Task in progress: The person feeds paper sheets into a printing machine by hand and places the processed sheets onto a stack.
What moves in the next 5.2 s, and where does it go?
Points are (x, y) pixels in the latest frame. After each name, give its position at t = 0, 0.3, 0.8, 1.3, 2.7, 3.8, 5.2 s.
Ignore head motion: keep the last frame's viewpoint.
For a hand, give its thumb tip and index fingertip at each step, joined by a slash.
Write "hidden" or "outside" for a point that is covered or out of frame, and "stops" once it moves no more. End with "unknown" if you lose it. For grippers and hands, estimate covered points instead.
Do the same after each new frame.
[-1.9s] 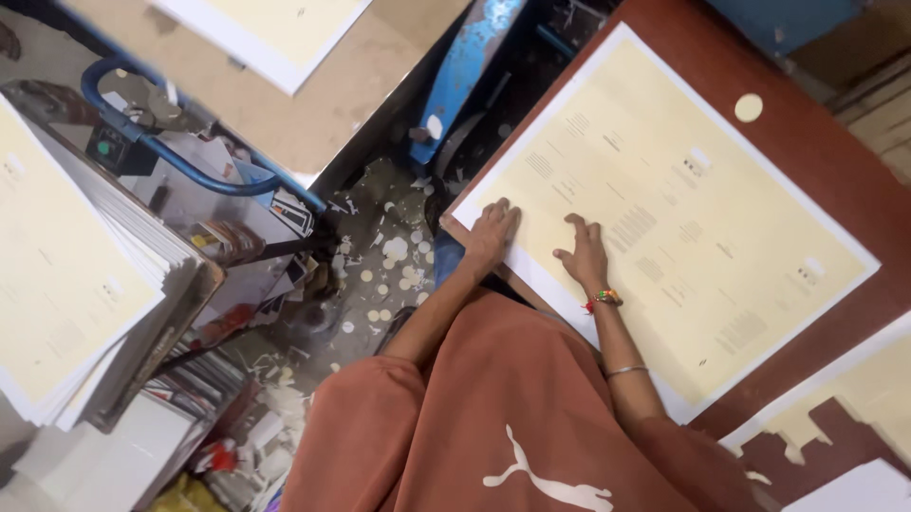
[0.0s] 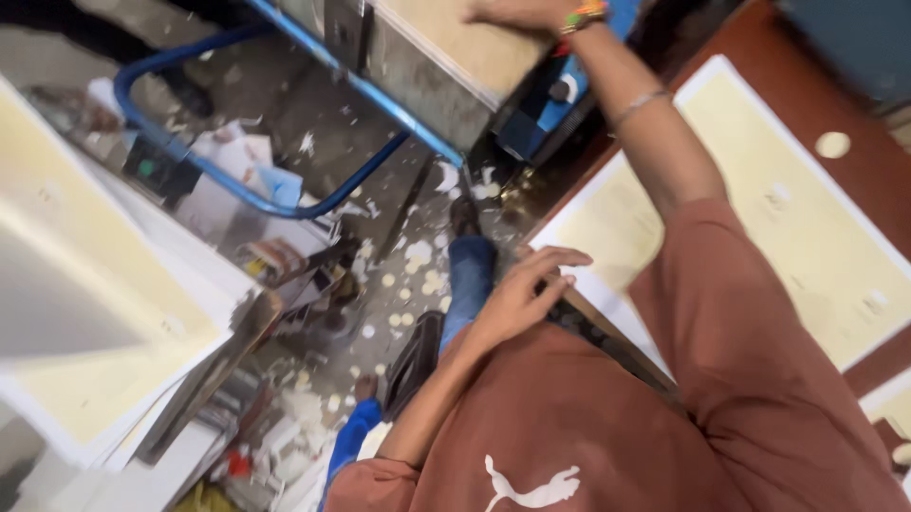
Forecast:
cream printed sheet with white border: hidden (447, 71) (728, 263) (741, 271) (715, 162) hidden hidden
cream printed sheet with white border: hidden (194, 111) (194, 111) hidden (410, 1) (757, 269) (739, 126)
cream printed sheet with white border: hidden hidden hidden hidden (61, 102) hidden outside
left hand: (566, 278)/(581, 260) (400, 179)/(409, 162) (608, 291)/(604, 282) (566, 254)/(552, 236) (395, 174)/(404, 168) (533, 219)/(522, 194) (426, 150)/(419, 138)

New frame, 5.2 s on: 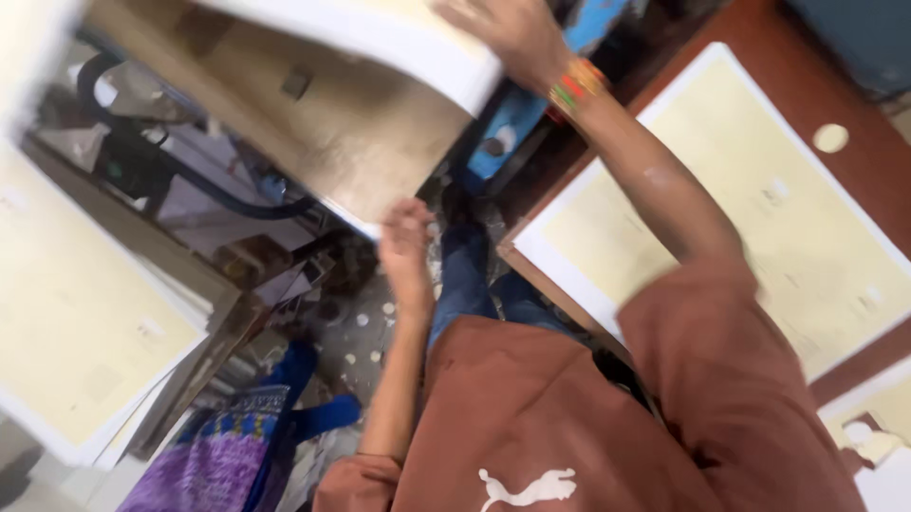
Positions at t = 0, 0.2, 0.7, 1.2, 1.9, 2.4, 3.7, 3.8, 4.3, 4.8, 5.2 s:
cream printed sheet with white border: (384, 31) (711, 242) (844, 385) (866, 388) (863, 313) (863, 313) hidden hidden hidden hidden hidden
cream printed sheet with white border: hidden (284, 75) hidden hidden hidden (482, 46) (793, 306) (793, 308) (789, 283) stops
cream printed sheet with white border: hidden hidden hidden hidden hidden (172, 185) hidden hidden hidden hidden (754, 252)
left hand: (410, 220)/(406, 200) (469, 214)/(448, 184) (596, 286)/(591, 253) (565, 253)/(563, 222) (563, 263)/(559, 246) (517, 247)/(522, 229) (577, 263)/(560, 242) (572, 261)/(561, 242) (578, 268)/(574, 250) (518, 255)/(523, 251) (557, 228)/(543, 208)
right hand: (485, 26)/(459, 18) (736, 333)/(698, 333) (787, 467)/(757, 438) (776, 416)/(827, 411) unknown

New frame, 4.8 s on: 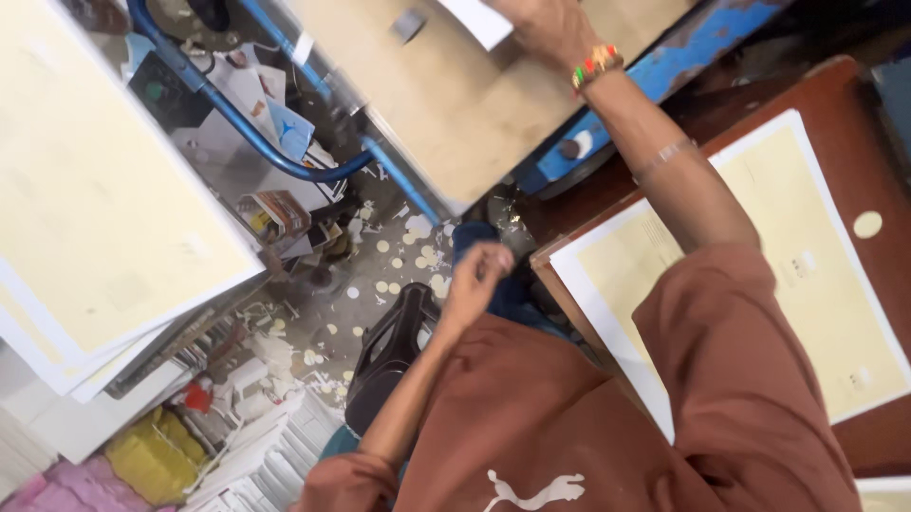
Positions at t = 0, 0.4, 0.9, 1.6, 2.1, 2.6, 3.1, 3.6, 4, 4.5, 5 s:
cream printed sheet with white border: hidden (717, 306) (728, 349) (732, 336) stops
left hand: (496, 257)/(502, 255) (539, 240)/(530, 217) (569, 315)/(556, 314) (535, 265)/(536, 249) (544, 292)/(553, 262) (538, 309)/(556, 280) (539, 295)/(558, 272) (539, 302)/(560, 280) (536, 300)/(559, 281) (550, 303)/(557, 287) (539, 303)/(546, 296)

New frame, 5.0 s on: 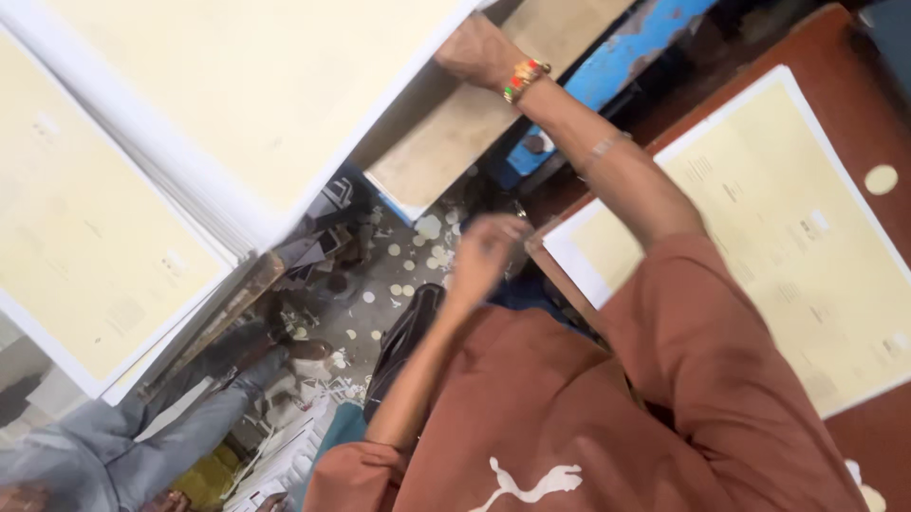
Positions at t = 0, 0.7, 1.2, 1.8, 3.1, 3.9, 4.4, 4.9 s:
cream printed sheet with white border: hidden (682, 282) (699, 291) (723, 304) (705, 253) stops
left hand: (508, 237)/(515, 232) (604, 351)/(604, 344) (557, 291)/(546, 279) (525, 256)/(517, 233) (522, 271)/(542, 249) (530, 279)/(548, 252) (554, 265)/(561, 252) (461, 191)/(464, 183)
right hand: (443, 58)/(430, 37) outside/(727, 482) (719, 449)/(726, 433) (733, 396)/(775, 379) (582, 278)/(620, 242) (586, 281)/(622, 245) (741, 13)/outside (435, 24)/(408, 16)

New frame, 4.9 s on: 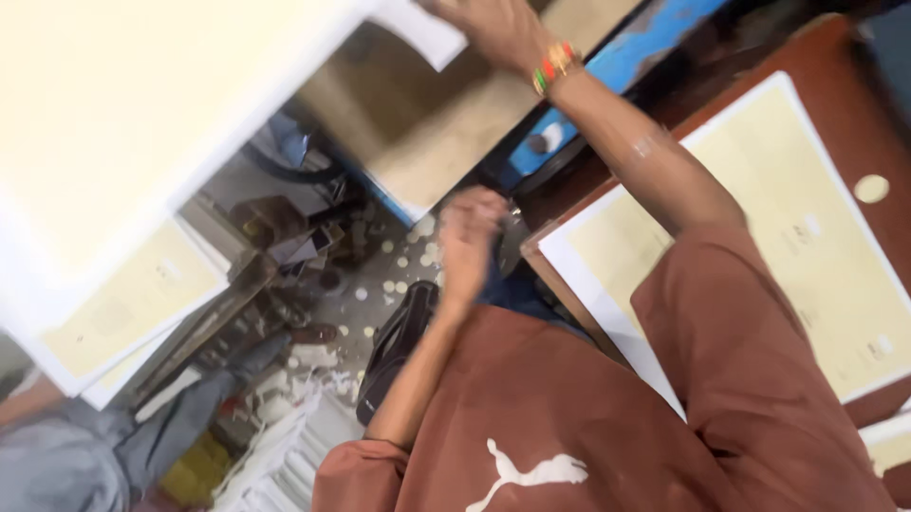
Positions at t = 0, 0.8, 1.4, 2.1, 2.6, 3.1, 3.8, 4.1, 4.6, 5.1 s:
cream printed sheet with white border: (424, 31) (762, 340) (784, 358) (748, 280) (748, 280) hidden hidden hidden hidden hidden
cream printed sheet with white border: (128, 107) hidden hidden hidden (628, 165) (786, 343) (798, 342) (806, 361) (801, 337) (801, 337)
left hand: (489, 209)/(493, 199) (617, 359)/(616, 358) (589, 274)/(588, 252) (582, 298)/(580, 277) (452, 227)/(470, 193) (619, 322)/(615, 314) (574, 276)/(567, 251) (577, 282)/(576, 263) (577, 282)/(572, 267) (577, 285)/(572, 275)
right hand: (472, 20)/(443, 10) (782, 511)/(749, 480) (755, 459)/(814, 459) (666, 32)/(678, 25) (737, 241)/(679, 232) outside/(787, 479) (899, 400)/outside outside (804, 208)/(828, 206) (752, 215)/(802, 180)

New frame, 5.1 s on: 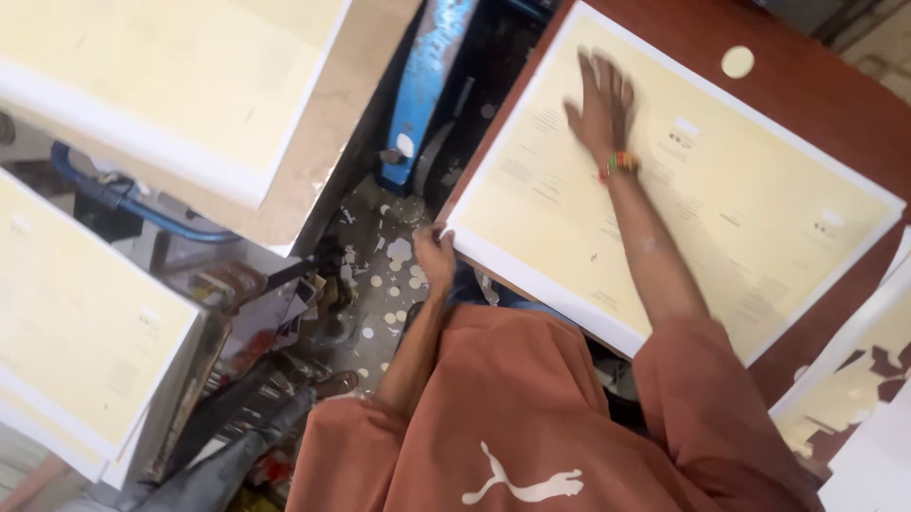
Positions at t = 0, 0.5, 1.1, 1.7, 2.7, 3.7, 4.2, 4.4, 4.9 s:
cream printed sheet with white border: (164, 71) hidden hidden hidden (680, 236) (689, 238) (559, 177) stops
cream printed sheet with white border: hidden hidden hidden hidden (266, 74) hidden hidden hidden (542, 98)
left hand: (449, 233)/(441, 226) (456, 230)/(453, 219) (466, 247)/(465, 223) (464, 235)/(468, 222) (553, 284)/(549, 270) (484, 218)/(474, 201) (472, 234)/(467, 216) (439, 246)/(443, 239) (342, 190)/(361, 163)
right hand: (566, 109)/(584, 60) (552, 216)/(564, 177) (546, 215)/(552, 193) outside (786, 437)/(728, 389) (747, 342)/(807, 352) unknown

